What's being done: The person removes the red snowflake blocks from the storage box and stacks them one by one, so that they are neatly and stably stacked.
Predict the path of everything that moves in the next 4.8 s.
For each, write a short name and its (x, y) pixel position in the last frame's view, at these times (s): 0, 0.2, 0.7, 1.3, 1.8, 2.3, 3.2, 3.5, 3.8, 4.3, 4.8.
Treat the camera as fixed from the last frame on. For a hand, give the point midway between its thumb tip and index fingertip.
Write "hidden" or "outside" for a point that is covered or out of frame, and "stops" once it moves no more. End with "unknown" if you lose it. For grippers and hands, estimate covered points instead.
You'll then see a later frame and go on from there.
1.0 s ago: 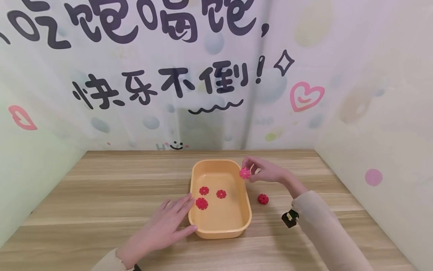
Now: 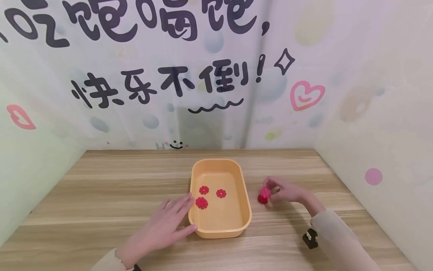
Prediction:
right hand: (266, 195) (265, 197) (265, 199) (264, 199) (264, 200) (264, 199) (262, 200) (262, 200) (263, 200) (262, 191) (234, 167)

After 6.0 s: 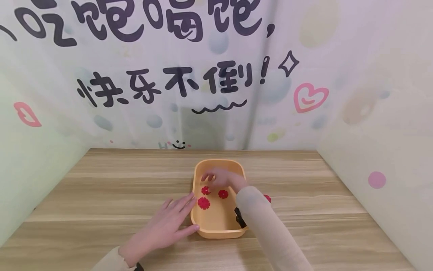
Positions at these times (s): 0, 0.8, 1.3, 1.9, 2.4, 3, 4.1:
red snowflake block: (206, 190) (206, 190) (207, 191) (208, 177) (219, 181) (232, 190) (265, 194)
right hand: (205, 185) (205, 192) (205, 194) (206, 180) (216, 184) (230, 191) (262, 196)

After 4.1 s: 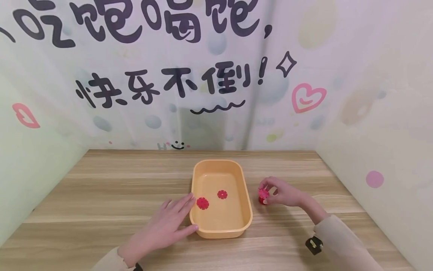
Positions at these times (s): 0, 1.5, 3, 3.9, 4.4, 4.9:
right hand: (261, 196) (263, 201) (228, 165) (218, 184) (220, 193) (215, 193)

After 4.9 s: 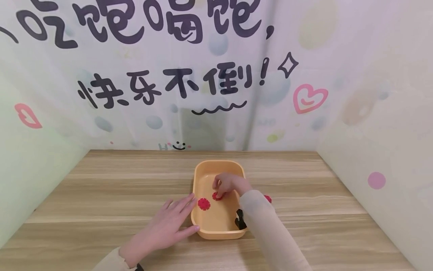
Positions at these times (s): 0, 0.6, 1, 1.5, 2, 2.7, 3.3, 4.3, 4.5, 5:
red snowflake block: (216, 196) (215, 195) (215, 195) (215, 192) (215, 192) (213, 179) (223, 182) (253, 189) (260, 192) (266, 198)
right hand: (216, 193) (215, 197) (215, 196) (213, 195) (215, 195) (212, 181) (223, 183) (251, 190) (257, 194) (264, 199)

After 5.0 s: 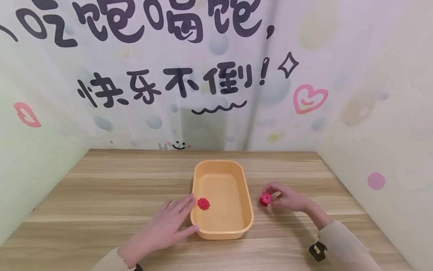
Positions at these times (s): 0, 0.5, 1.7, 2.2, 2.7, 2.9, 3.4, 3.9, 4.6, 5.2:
right hand: (264, 199) (264, 200) (264, 201) (264, 202) (263, 193) (258, 185) (235, 175) (214, 182) (205, 198) (203, 204)

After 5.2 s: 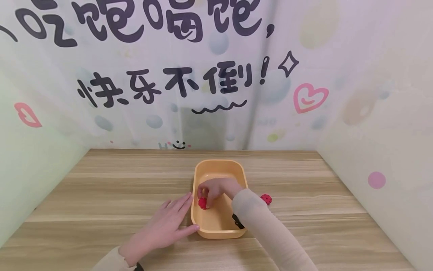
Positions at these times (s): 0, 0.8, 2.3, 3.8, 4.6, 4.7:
red snowflake block: (202, 202) (203, 201) (225, 183) (269, 197) stops
right hand: (203, 203) (203, 202) (225, 185) (268, 199) stops

